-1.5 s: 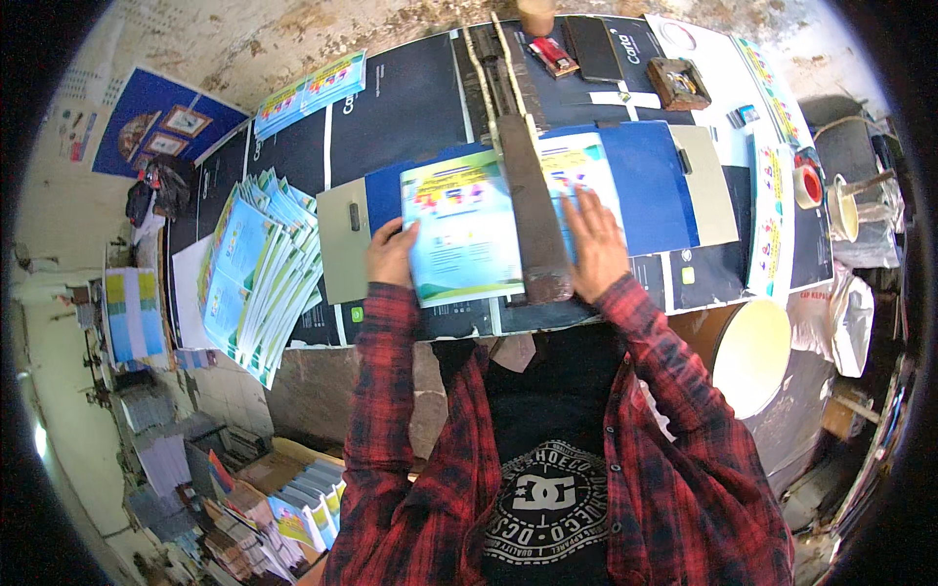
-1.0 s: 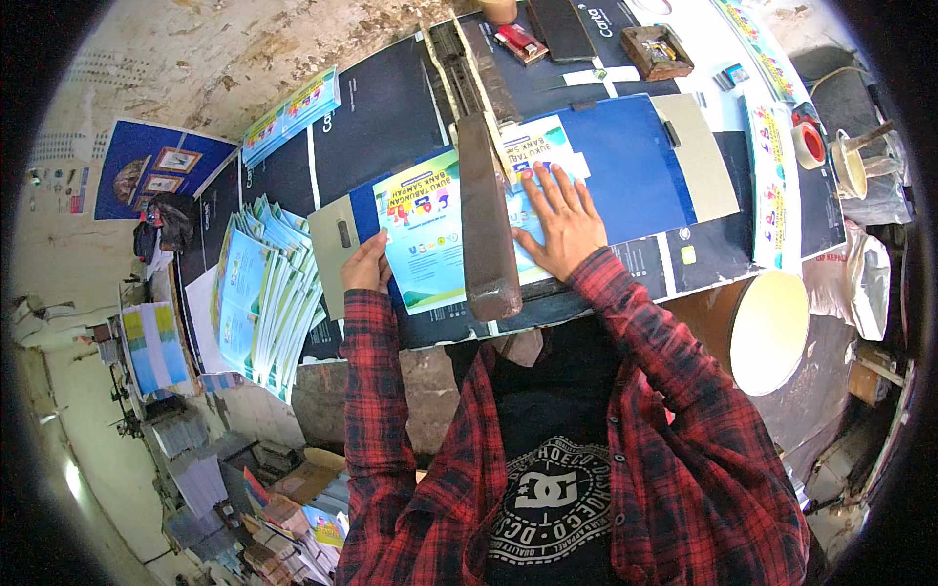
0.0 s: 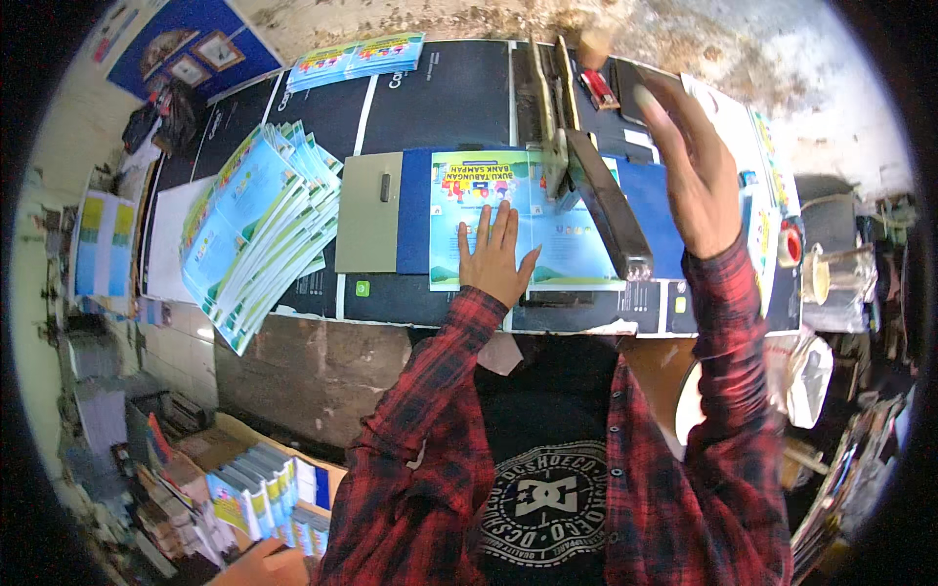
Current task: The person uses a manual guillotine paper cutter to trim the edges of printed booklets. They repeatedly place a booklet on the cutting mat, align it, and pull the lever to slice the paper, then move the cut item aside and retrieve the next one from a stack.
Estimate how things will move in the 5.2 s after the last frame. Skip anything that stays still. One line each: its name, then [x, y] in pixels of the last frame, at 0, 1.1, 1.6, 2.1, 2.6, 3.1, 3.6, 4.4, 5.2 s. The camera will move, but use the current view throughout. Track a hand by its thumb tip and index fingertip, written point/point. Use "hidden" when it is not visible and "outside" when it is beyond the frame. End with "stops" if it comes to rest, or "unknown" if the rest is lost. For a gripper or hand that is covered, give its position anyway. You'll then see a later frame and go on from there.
light blue printed booklet: [528, 220] [529, 222] [528, 221] [527, 222] [508, 221] [489, 222] [486, 223] [472, 260] [239, 213]
dark metal lever handle: [608, 202] [608, 202] [588, 194] [621, 204] [621, 204] [621, 204] [589, 198] [611, 207] [611, 207]
left hand: [536, 252]/[511, 212] [539, 248]/[533, 210] [542, 251]/[535, 213] [536, 248]/[530, 208] [516, 245]/[509, 207] [495, 240]/[486, 204] [496, 244]/[487, 208] [414, 305]/[431, 289] [268, 260]/[265, 252]
right hand: [650, 111]/[648, 84] [650, 199]/[658, 170] [526, 262]/[559, 186] [641, 196]/[652, 183] [612, 220]/[625, 199] [618, 199]/[626, 174] [529, 264]/[559, 192] [750, 186]/[730, 162] [660, 307]/[652, 302]

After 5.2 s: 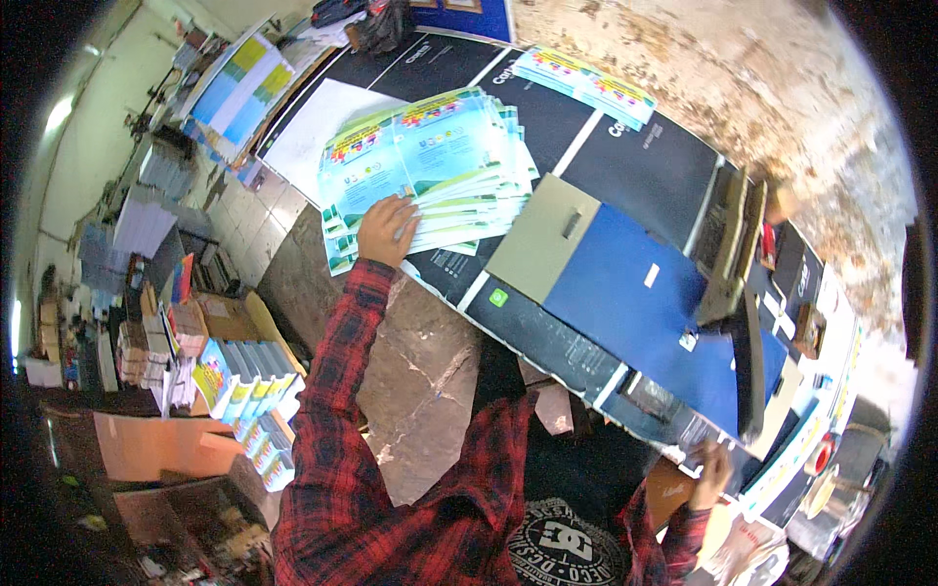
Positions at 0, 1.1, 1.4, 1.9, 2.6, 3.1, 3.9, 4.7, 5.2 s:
light blue printed booklet: [788, 458] [788, 458] [788, 458] [788, 458] [788, 458] [788, 458] [785, 445] [793, 447] [769, 513]
left hand: [412, 216]/[413, 207] [416, 163]/[400, 128] [650, 250]/[654, 230] [674, 268]/[675, 258] [665, 257]/[670, 251] [526, 233]/[525, 238] [580, 502]/[589, 477] [553, 430]/[564, 419] [720, 492]/[780, 415]
right hand: [708, 450]/[703, 442] [658, 438]/[658, 447] [753, 347]/[767, 332] [704, 292]/[721, 288] [702, 292]/[716, 290] [803, 466]/[789, 469] [779, 436]/[788, 463] [782, 442]/[788, 447] [757, 515]/[760, 510]

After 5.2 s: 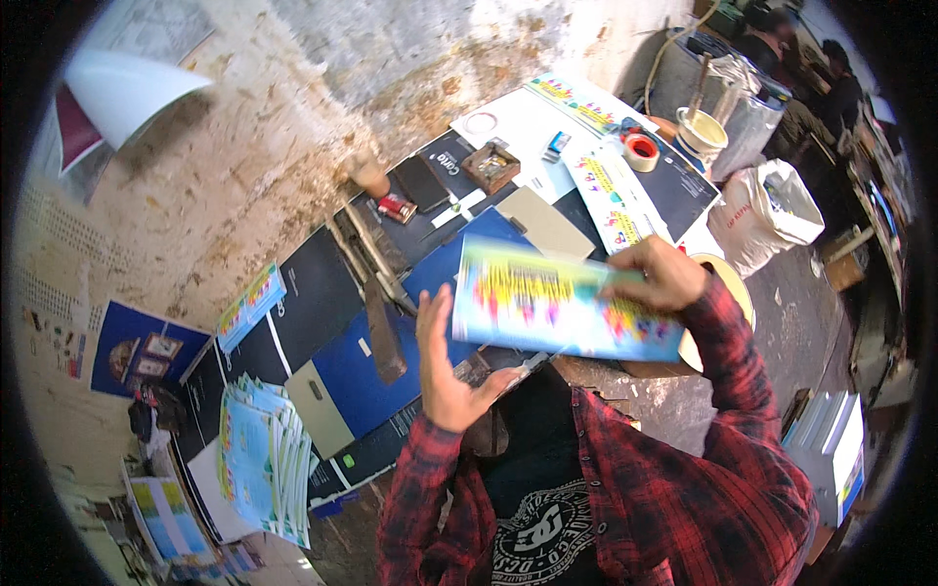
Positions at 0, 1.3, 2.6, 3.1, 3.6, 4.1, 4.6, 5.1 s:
light blue printed booklet: [569, 305] [463, 306] [472, 295] [445, 310] [435, 328] [428, 329] [441, 312] [421, 333]
dark metal lever handle: [383, 330] [383, 330] [383, 330] [383, 330] [371, 337] [388, 330] [475, 276] [475, 276]
left hand: [519, 365]/[442, 295] [378, 365]/[388, 365] [430, 361]/[401, 345] [453, 351]/[424, 331] [450, 351]/[421, 332] [449, 353]/[420, 333] [448, 353]/[427, 329] [425, 367]/[406, 347]
right hand: [605, 294]/[611, 283] [453, 306]/[459, 275] unknown

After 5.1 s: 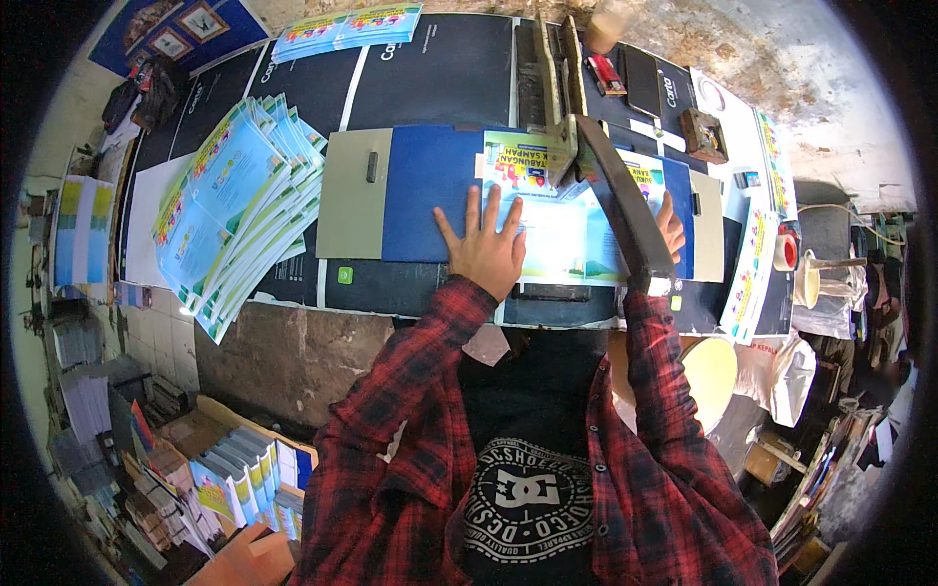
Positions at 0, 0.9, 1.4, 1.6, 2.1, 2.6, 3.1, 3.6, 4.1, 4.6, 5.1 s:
light blue printed booklet: [579, 212] [582, 213] [567, 212] [570, 220] [486, 204] [495, 206] [515, 208] [527, 208] [505, 203] [521, 206] [489, 202]
dark metal lever handle: [626, 202] [595, 193] [620, 204] [620, 204] [620, 204] [620, 204] [620, 204] [620, 204] [594, 188] [636, 189] [636, 189]
left hand: [520, 237]/[518, 201] [530, 236]/[526, 198] [496, 210]/[458, 180] [487, 187]/[468, 183] [391, 186]/[397, 187] [407, 188]/[413, 188] [524, 240]/[504, 194] [533, 234]/[511, 191] [536, 234]/[513, 192] [540, 235]/[518, 191] [507, 227]/[485, 186]
right hand: [616, 216]/[669, 192] [518, 258]/[560, 183] [616, 200]/[651, 170] [615, 235]/[649, 207] [534, 225]/[568, 186] [550, 227]/[585, 188] [555, 238]/[583, 190] [590, 95]/[621, 50] [534, 255]/[581, 170] [643, 220]/[644, 203] [608, 211]/[611, 189]

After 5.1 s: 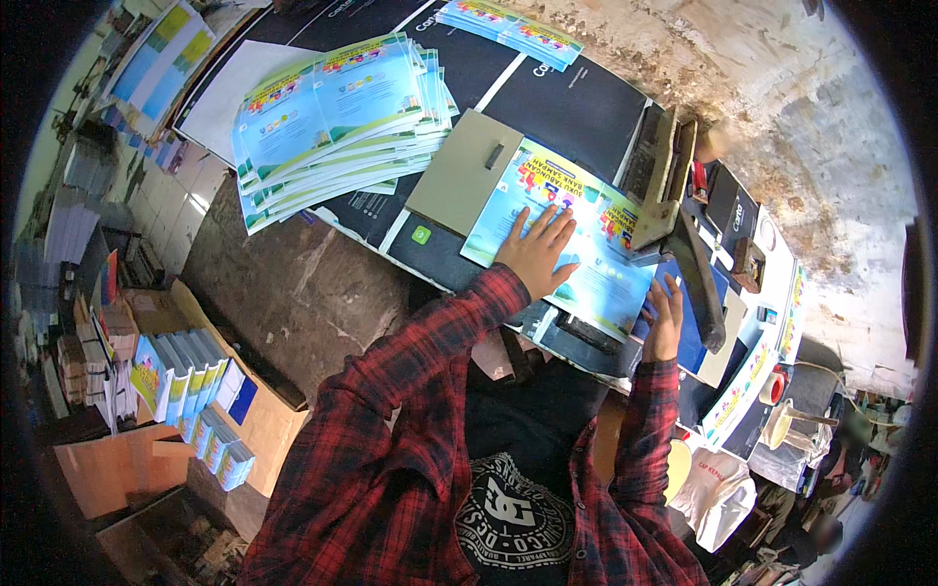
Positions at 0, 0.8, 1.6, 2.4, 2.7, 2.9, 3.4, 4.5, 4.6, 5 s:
light blue printed booklet: [567, 237] [558, 234] [560, 231] [270, 10] [333, 89] stops
light blue printed booklet: [739, 387] [739, 387] [739, 387] [739, 387] [739, 387] [739, 387] [718, 385] [734, 361] [686, 410] [619, 350]
left hand: [573, 265]/[571, 223] [560, 258]/[557, 215] [533, 290]/[559, 236] [211, 72]/[220, 52] [385, 175]/[385, 163] [467, 212]/[469, 205] [320, 49]/[287, 48] [594, 444]/[621, 399] [629, 431]/[658, 366] [582, 337]/[580, 329]
right hand: [657, 289]/[663, 274] [736, 256]/[731, 240] [695, 250]/[696, 209] [722, 389]/[719, 365] [704, 394]/[707, 373] [763, 400]/[760, 387] [730, 387]/[731, 397] [741, 394]/[739, 398] [705, 435]/[702, 435] [653, 331]/[668, 317]

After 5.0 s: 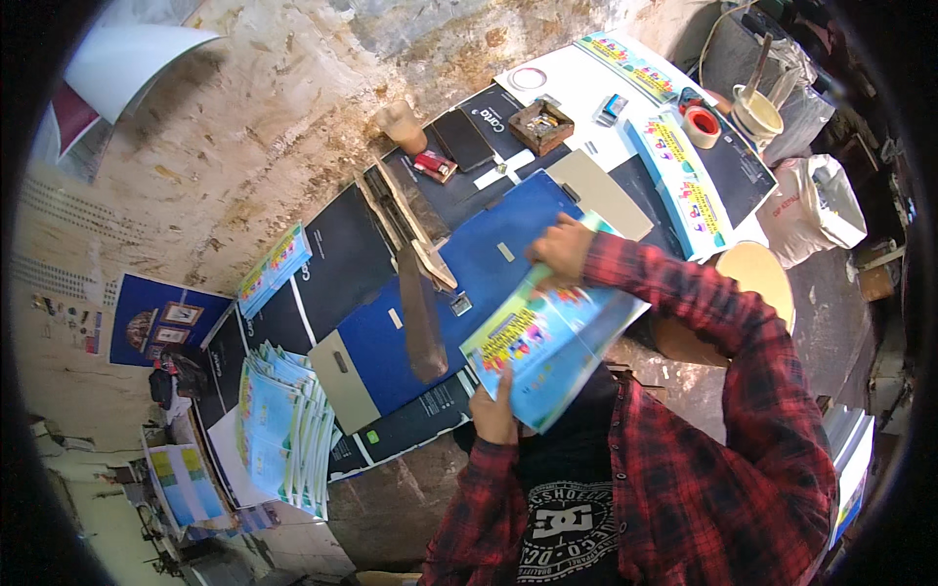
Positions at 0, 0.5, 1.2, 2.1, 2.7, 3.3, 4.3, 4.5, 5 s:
light blue printed booklet: [554, 325] [499, 325] [520, 282] [508, 285] [522, 274] [519, 267] [499, 286] [492, 289] [507, 271]
dark metal lever handle: [419, 315] [419, 315] [419, 315] [419, 315] [419, 315] [419, 315] [446, 294] [439, 294] [533, 228]
left hand: [506, 370]/[506, 362] [423, 366]/[425, 359] [442, 332]/[448, 329] [413, 328]/[423, 327] [431, 321]/[439, 320] [481, 343]/[456, 317] [489, 328]/[458, 305] [484, 328]/[454, 308] [486, 326]/[466, 300]
right hand: [539, 295]/[540, 265] [491, 317]/[496, 273] [526, 264]/[536, 225] [504, 267]/[514, 231] [489, 273]/[498, 234] [505, 262]/[504, 224] [439, 367]/[423, 304] [435, 358]/[409, 295] [567, 225]/[584, 173]

